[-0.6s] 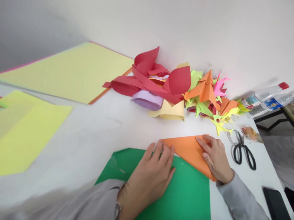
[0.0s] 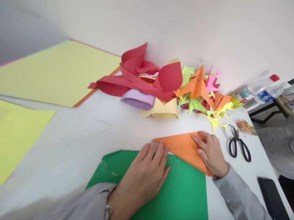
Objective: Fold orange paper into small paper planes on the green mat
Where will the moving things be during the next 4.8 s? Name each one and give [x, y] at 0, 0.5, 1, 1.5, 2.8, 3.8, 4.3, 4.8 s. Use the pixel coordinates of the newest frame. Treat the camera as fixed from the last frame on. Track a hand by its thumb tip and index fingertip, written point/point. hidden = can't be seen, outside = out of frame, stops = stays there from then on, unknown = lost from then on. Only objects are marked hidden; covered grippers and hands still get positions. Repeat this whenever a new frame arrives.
left hand: [169, 164]/[167, 147] [170, 165]/[167, 148] [172, 171]/[165, 147] [172, 171]/[163, 147] [172, 171]/[165, 147] [168, 163]/[170, 143] [167, 163]/[169, 145] [173, 179]/[177, 152]

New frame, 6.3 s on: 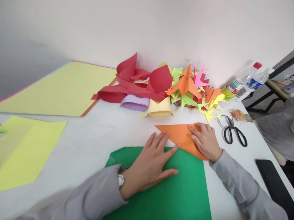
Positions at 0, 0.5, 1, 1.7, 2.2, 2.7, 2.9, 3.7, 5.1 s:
left hand: [177, 171]/[179, 145] [180, 173]/[181, 149] [187, 181]/[189, 152] [197, 193]/[198, 163] [195, 194]/[195, 160] [186, 162]/[176, 139] [178, 149]/[164, 131] [187, 168]/[179, 145] [196, 194]/[198, 164]

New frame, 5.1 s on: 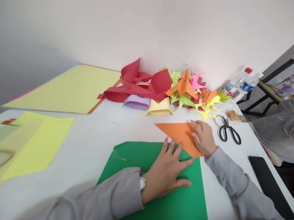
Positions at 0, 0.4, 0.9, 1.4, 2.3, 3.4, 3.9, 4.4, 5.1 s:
folded orange paper sheet: [183, 136] [182, 140] [178, 136] [170, 131] [164, 127] [172, 129] [176, 127] [180, 126] [182, 124]
left hand: [192, 184]/[194, 158] [184, 162]/[183, 149] [182, 150]/[177, 147] [176, 143]/[175, 144] [171, 138]/[170, 140] [174, 143]/[175, 143] [172, 138]/[172, 139] [167, 131]/[166, 133] [157, 121]/[157, 125]
right hand: [192, 133]/[191, 121] [193, 144]/[189, 132] [186, 148]/[180, 144] [183, 144]/[177, 141] [194, 136]/[190, 135] [186, 143]/[181, 142] [187, 140]/[184, 139] [191, 138]/[186, 137] [193, 137]/[189, 136]

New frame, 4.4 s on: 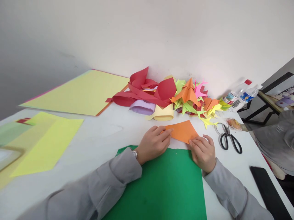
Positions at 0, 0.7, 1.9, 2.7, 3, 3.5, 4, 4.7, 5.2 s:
folded orange paper sheet: [182, 132] [185, 130] [184, 135] [181, 137] [181, 138] [180, 182] [179, 185] [177, 186] [177, 186]
left hand: [170, 136]/[169, 139] [161, 127]/[161, 130] [166, 125]/[164, 132] [163, 122]/[166, 126] [164, 123]/[165, 125] [173, 137]/[172, 144] [177, 138]/[176, 141] stops
right hand: [193, 144]/[188, 143] [195, 144]/[191, 142] [189, 152]/[188, 155] [184, 156]/[184, 158] [183, 163]/[182, 159] [189, 144]/[187, 148] [179, 152]/[184, 160] [178, 153]/[181, 159] [177, 154]/[180, 159]

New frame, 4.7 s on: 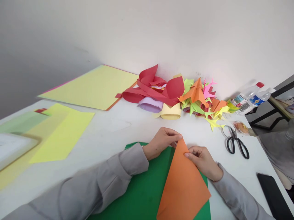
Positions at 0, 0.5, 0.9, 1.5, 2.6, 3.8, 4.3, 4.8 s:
folded orange paper sheet: [183, 186] [183, 187] [183, 187] [183, 188] [182, 186] [181, 187] [178, 178] [182, 171]
left hand: [184, 137]/[183, 140] [184, 137]/[183, 140] [184, 137]/[182, 139] [184, 137]/[180, 138] [184, 135]/[183, 139] [185, 137]/[184, 140] [179, 129]/[177, 131] [176, 124]/[174, 126]
right hand: [185, 154]/[187, 159] [184, 154]/[186, 159] [184, 154]/[186, 159] [183, 155]/[187, 161] [184, 154]/[187, 160] [184, 154]/[186, 160] [185, 152]/[189, 162] [193, 146]/[193, 159]

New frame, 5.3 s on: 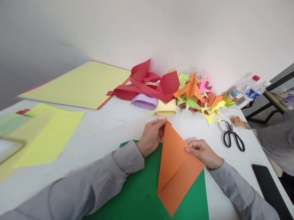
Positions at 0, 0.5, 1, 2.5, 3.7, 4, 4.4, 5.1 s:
folded orange paper sheet: [176, 167] [182, 149] [186, 149] [179, 117] [177, 124] [176, 121] [178, 119] [185, 119]
left hand: [169, 118]/[169, 124] [180, 135]/[177, 140] [181, 139]/[177, 145] [182, 135]/[181, 130] [180, 135]/[175, 139] [180, 134]/[174, 138] [178, 131]/[172, 133] [175, 128]/[170, 129]
right hand: [186, 149]/[189, 156] [194, 139]/[192, 144] [197, 135]/[197, 140] [187, 148]/[189, 149] [182, 135]/[182, 141] [182, 134]/[183, 143] [183, 132]/[185, 142] [184, 132]/[185, 139]

